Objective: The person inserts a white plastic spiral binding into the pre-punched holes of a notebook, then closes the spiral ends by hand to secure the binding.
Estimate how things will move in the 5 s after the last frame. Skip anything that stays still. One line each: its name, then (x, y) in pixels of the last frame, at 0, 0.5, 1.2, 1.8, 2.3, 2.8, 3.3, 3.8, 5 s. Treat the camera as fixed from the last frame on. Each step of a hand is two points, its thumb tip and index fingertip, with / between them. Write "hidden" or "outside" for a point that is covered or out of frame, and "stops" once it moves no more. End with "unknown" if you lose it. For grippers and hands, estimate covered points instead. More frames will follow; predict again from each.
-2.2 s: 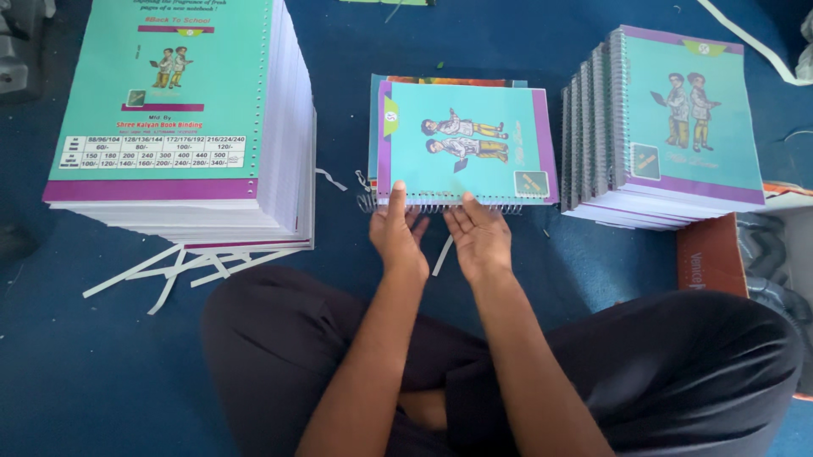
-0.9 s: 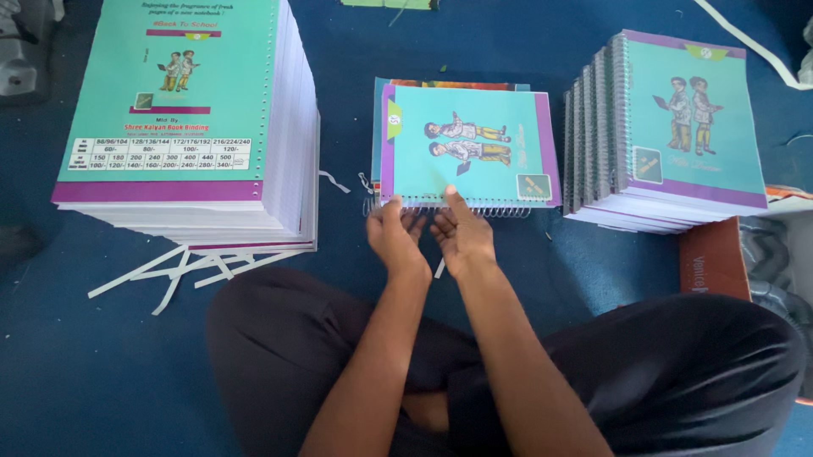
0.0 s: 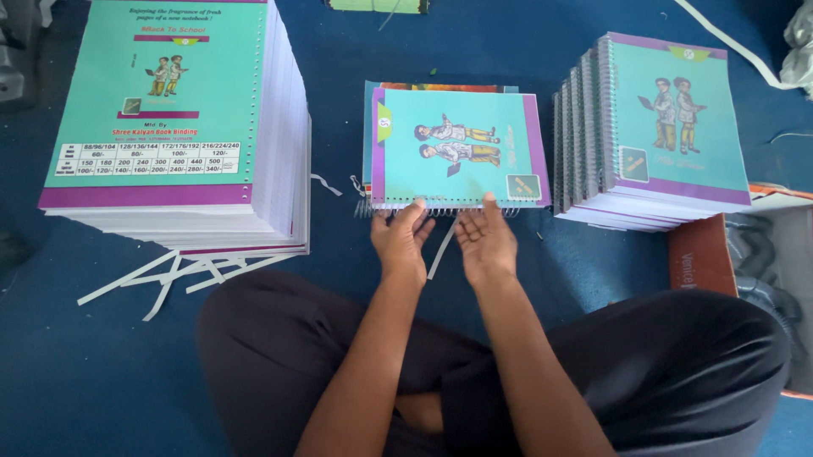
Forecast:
left hand: (421, 202)/(399, 194) (410, 202)/(396, 195) (387, 199)/(376, 200) (411, 203)/(387, 193) (422, 195)/(400, 192) (396, 202)/(393, 195) (398, 191)/(395, 208) (416, 195)/(409, 209) (419, 197)/(414, 200)
right hand: (493, 196)/(477, 201) (525, 191)/(503, 207) (460, 193)/(460, 202) (447, 193)/(450, 199) (473, 199)/(466, 200) (489, 203)/(488, 200) (468, 203)/(469, 197) (479, 196)/(465, 200) (525, 210)/(504, 205)

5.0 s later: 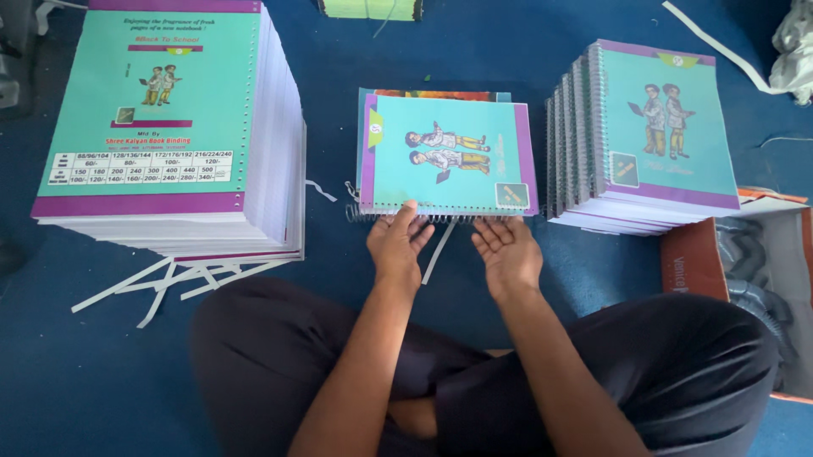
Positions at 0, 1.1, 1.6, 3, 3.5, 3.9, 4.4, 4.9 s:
left hand: (412, 203)/(408, 206) (389, 207)/(387, 201) (400, 202)/(395, 199) (392, 197)/(401, 209) (406, 202)/(404, 207) (421, 205)/(416, 200) (400, 203)/(406, 202) (386, 197)/(396, 211)
right hand: (517, 215)/(497, 210) (521, 190)/(502, 216) (483, 207)/(477, 210) (467, 207)/(457, 205) (462, 202)/(455, 210) (454, 205)/(452, 209) (466, 208)/(467, 213) (476, 204)/(467, 211)

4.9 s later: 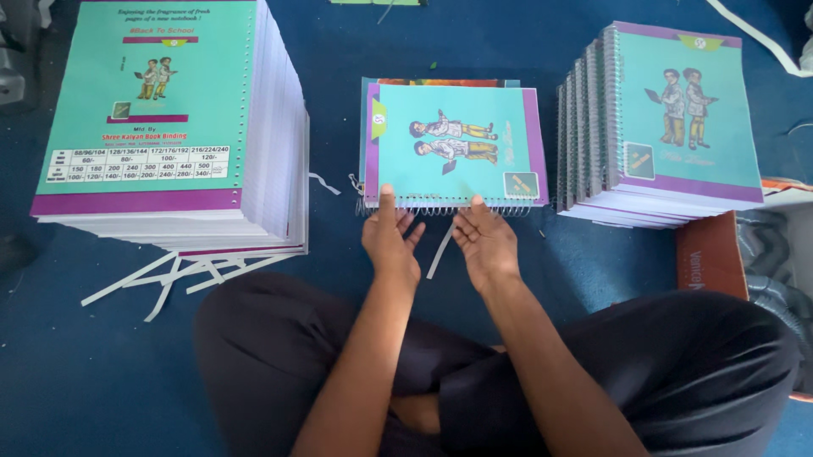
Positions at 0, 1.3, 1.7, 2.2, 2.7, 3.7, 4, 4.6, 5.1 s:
left hand: (386, 191)/(397, 205) (393, 194)/(395, 198) (393, 193)/(395, 198) (386, 199)/(391, 196) (397, 191)/(401, 197) (393, 190)/(400, 208) (423, 203)/(405, 189) (384, 200)/(390, 195) (380, 191)/(396, 198)
right hand: (479, 199)/(470, 206) (528, 209)/(524, 213) (530, 201)/(515, 206) (536, 181)/(513, 205) (492, 200)/(480, 201) (465, 203)/(470, 196) (473, 190)/(471, 201) (477, 190)/(474, 203) (491, 191)/(483, 195)

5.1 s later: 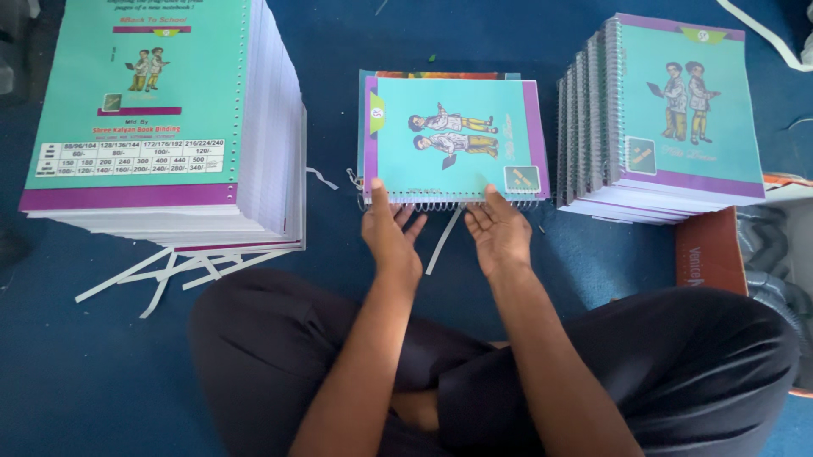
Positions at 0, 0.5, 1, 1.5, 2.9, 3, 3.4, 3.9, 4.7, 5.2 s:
left hand: (379, 187)/(396, 194) (387, 182)/(396, 201) (383, 184)/(396, 199) (380, 188)/(392, 199) (406, 181)/(405, 194) (409, 185)/(409, 190) (434, 190)/(427, 197) (395, 192)/(398, 201) (385, 184)/(388, 205) (383, 186)/(390, 205)
right hand: (492, 188)/(484, 191) (518, 191)/(502, 193) (538, 202)/(528, 202) (542, 191)/(520, 200) (483, 197)/(483, 190) (482, 196)/(484, 193) (472, 202)/(473, 193) (481, 190)/(467, 194) (459, 198)/(461, 188) (467, 199)/(464, 192)

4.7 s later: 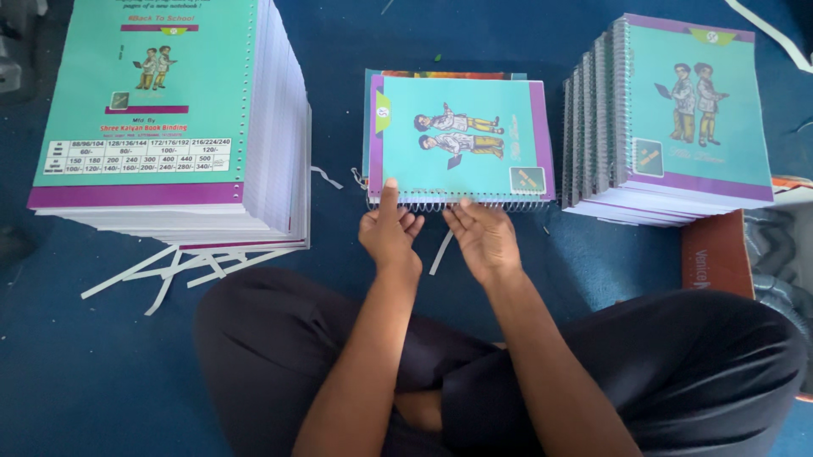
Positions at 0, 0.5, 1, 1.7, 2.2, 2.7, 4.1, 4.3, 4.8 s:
left hand: (390, 184)/(393, 206) (388, 187)/(395, 205) (374, 189)/(382, 185) (412, 183)/(409, 204) (410, 185)/(411, 198) (415, 192)/(411, 189) (430, 191)/(415, 190) (404, 185)/(401, 190) (375, 178)/(374, 168)
right hand: (464, 199)/(466, 189) (473, 200)/(470, 193) (477, 197)/(467, 196) (504, 193)/(498, 193) (551, 206)/(546, 205) (555, 192)/(539, 201) (490, 193)/(480, 192) (491, 188)/(482, 197) (549, 199)/(570, 154)

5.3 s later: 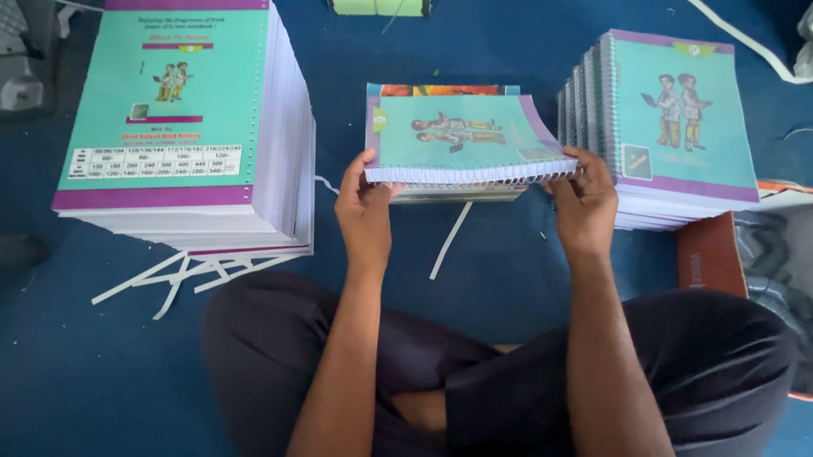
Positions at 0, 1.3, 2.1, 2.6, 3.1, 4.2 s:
teal and purple notebook: (462, 138) (457, 197) (457, 195) (456, 194) (455, 185) (456, 186)
white plastic spiral coil: (478, 179) (465, 164) (461, 163) (460, 157) (464, 150) (465, 152)
left hand: (392, 183)/(375, 150) (388, 198)/(371, 162) (388, 193)/(369, 167) (382, 192)/(345, 146) (550, 177)/(578, 140) (557, 176)/(564, 164)
right hand: (554, 175)/(565, 148) (532, 202)/(545, 175) (520, 196)/(534, 174) (541, 190)/(554, 164) (546, 191)/(556, 161) (571, 178)/(562, 175)

